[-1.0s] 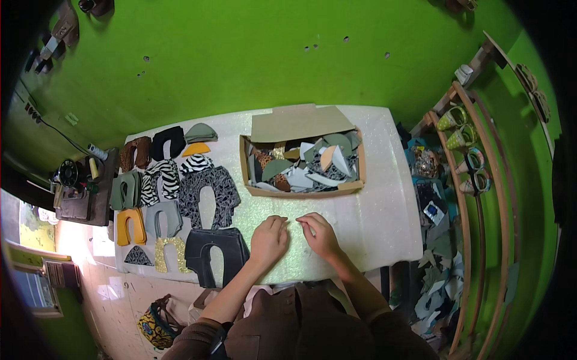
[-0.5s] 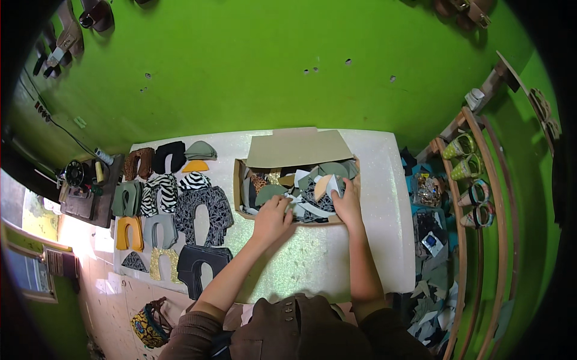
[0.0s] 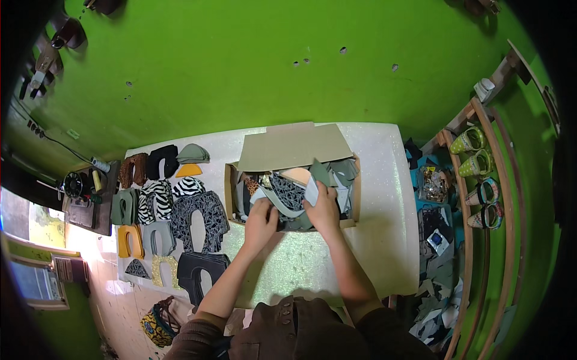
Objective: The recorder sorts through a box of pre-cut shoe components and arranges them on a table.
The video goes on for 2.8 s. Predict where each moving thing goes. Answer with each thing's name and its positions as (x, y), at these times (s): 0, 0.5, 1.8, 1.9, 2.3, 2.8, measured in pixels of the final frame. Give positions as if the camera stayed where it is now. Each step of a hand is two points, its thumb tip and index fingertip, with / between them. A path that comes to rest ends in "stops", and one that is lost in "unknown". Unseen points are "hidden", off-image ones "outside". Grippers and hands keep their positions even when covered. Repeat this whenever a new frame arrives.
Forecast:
olive half-moon shoe piece: (321, 174) (271, 186) (264, 181) stops
gray-green curved shoe piece: hidden (320, 175) (313, 187) (299, 199) stops
left hand: (275, 209)/(273, 204) (267, 203)/(262, 188) (279, 200)/(277, 187) (276, 202)/(275, 189) (280, 202)/(278, 193) (285, 206)/(284, 194)
right hand: (303, 202)/(320, 181) (274, 224)/(269, 207) (317, 187)/(314, 177) (304, 197)/(299, 186) (308, 196)/(308, 177) (307, 203)/(306, 188)

